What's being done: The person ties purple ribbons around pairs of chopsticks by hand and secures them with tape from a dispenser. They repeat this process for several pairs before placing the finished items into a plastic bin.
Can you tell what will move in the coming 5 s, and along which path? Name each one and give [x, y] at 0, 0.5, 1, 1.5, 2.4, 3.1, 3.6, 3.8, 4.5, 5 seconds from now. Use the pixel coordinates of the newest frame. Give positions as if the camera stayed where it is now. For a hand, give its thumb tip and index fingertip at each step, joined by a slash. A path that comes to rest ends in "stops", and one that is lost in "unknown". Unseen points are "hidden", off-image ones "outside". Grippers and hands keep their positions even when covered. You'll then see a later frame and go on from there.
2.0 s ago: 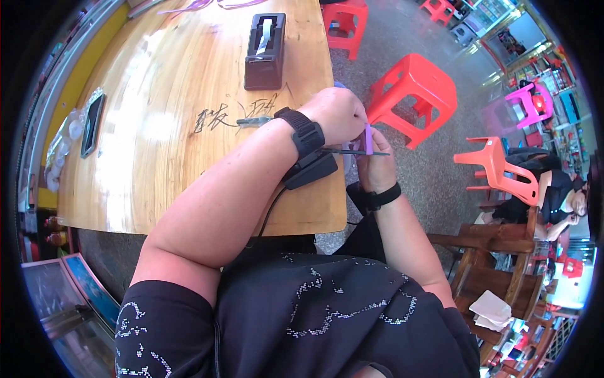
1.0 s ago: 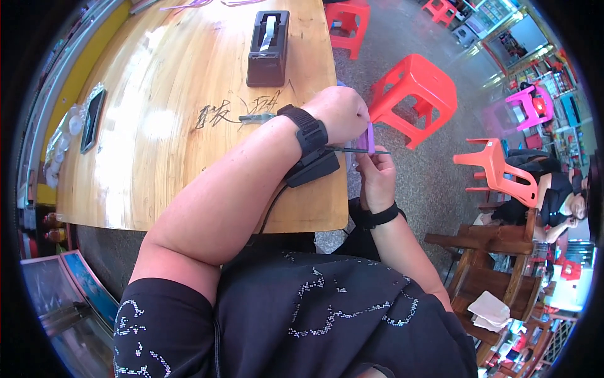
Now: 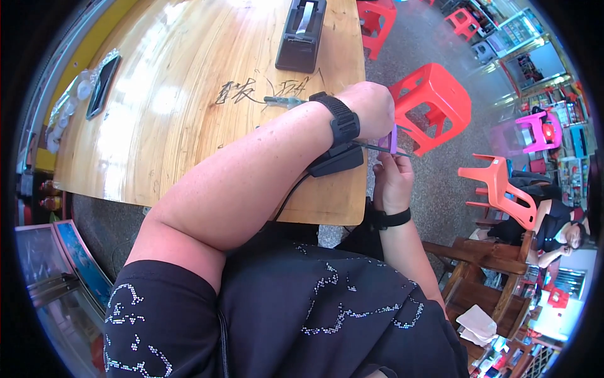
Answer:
piece of clear tape: hidden hidden hidden hidden hidden hidden hidden hidden [298, 40] [303, 57]
left hand: [387, 119]/[383, 123] [386, 120]/[382, 123] [384, 122]/[382, 123] [380, 123]/[383, 124] [392, 174]/[399, 170] [389, 169]/[398, 161] [394, 172]/[393, 161] [397, 174]/[397, 164] [396, 154]/[406, 162] [392, 173]/[397, 168]
right hand: [385, 153]/[387, 147] [381, 155]/[378, 154] [388, 163]/[383, 158] [389, 165]/[384, 162] [393, 170]/[386, 161] [420, 166]/[417, 149] [370, 40]/[359, 44] [327, 27]/[329, 37] [291, 58]/[294, 61] [308, 70]/[311, 72]

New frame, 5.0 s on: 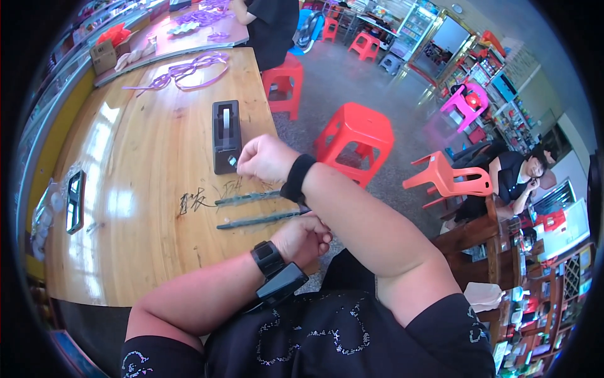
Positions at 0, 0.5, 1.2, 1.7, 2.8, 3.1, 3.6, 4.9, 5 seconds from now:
piece of clear tape: [232, 161] [307, 173] hidden hidden hidden hidden hidden hidden hidden
left hand: [325, 226]/[329, 219] [325, 225]/[328, 213] [327, 231]/[330, 214] [327, 233]/[331, 214] [328, 233]/[330, 214] [329, 233]/[332, 214] [328, 235]/[332, 215] [332, 264]/[348, 265] [331, 256]/[344, 258]
right hand: [239, 170]/[241, 170] [315, 175]/[306, 170] [316, 193]/[315, 179] [335, 180]/[325, 195] [324, 195]/[319, 198] [322, 199]/[313, 202] [322, 195]/[313, 200] [321, 217]/[314, 216] [327, 228]/[319, 228]

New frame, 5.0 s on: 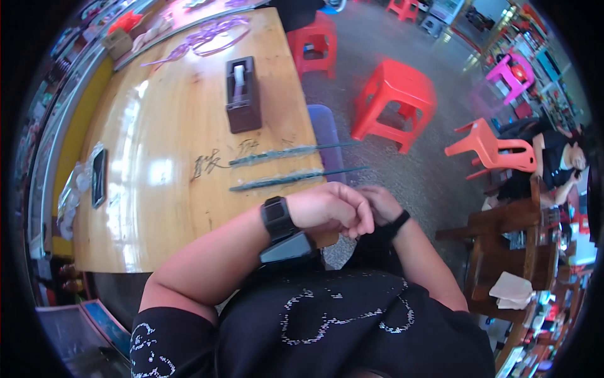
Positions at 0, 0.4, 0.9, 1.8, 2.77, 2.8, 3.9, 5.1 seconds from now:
purple ribbon: [220, 38] [220, 38] [220, 38] [212, 54] [420, 211] [414, 201] [394, 167] [344, 147]
left hand: [355, 225]/[370, 228] [347, 211]/[347, 217] [205, 78]/[204, 70] [198, 80]/[198, 82] [433, 193]/[430, 196] [422, 167]/[420, 171] [318, 111]/[318, 102] [335, 137]/[338, 133]
right hand: [361, 191]/[353, 191] [397, 225]/[392, 224] [396, 223]/[390, 224] [387, 214]/[379, 215] [413, 254]/[399, 237] [407, 244]/[394, 232] [412, 159]/[410, 157] [354, 149]/[352, 147]

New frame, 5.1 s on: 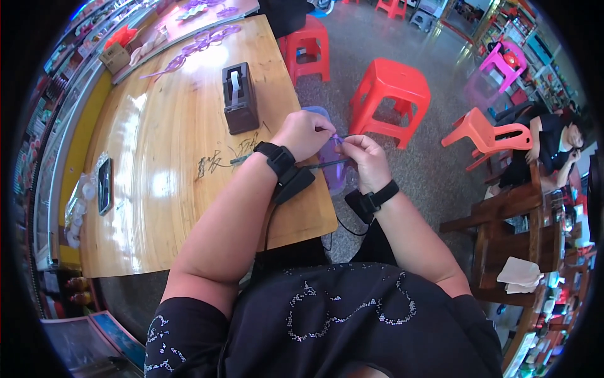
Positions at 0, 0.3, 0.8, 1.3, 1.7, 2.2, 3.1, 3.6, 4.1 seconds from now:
purple ribbon: [338, 143] [342, 147] [343, 149] [341, 147] [340, 150] [344, 162] [357, 168] [376, 174] [345, 126]
left hand: [327, 133]/[330, 129] [328, 133]/[331, 131] [332, 134]/[334, 133] [330, 137]/[334, 133] [329, 138]/[335, 135] [333, 137]/[337, 136] [334, 138]/[337, 137] [343, 155]/[350, 148] [347, 120]/[351, 129]
right hand: [347, 143]/[344, 141] [359, 146]/[347, 147] [365, 153]/[349, 157] [342, 159]/[338, 157] [341, 163]/[336, 163] [348, 172]/[343, 176] [366, 169]/[361, 172] [382, 160]/[375, 163] [405, 104]/[396, 99]

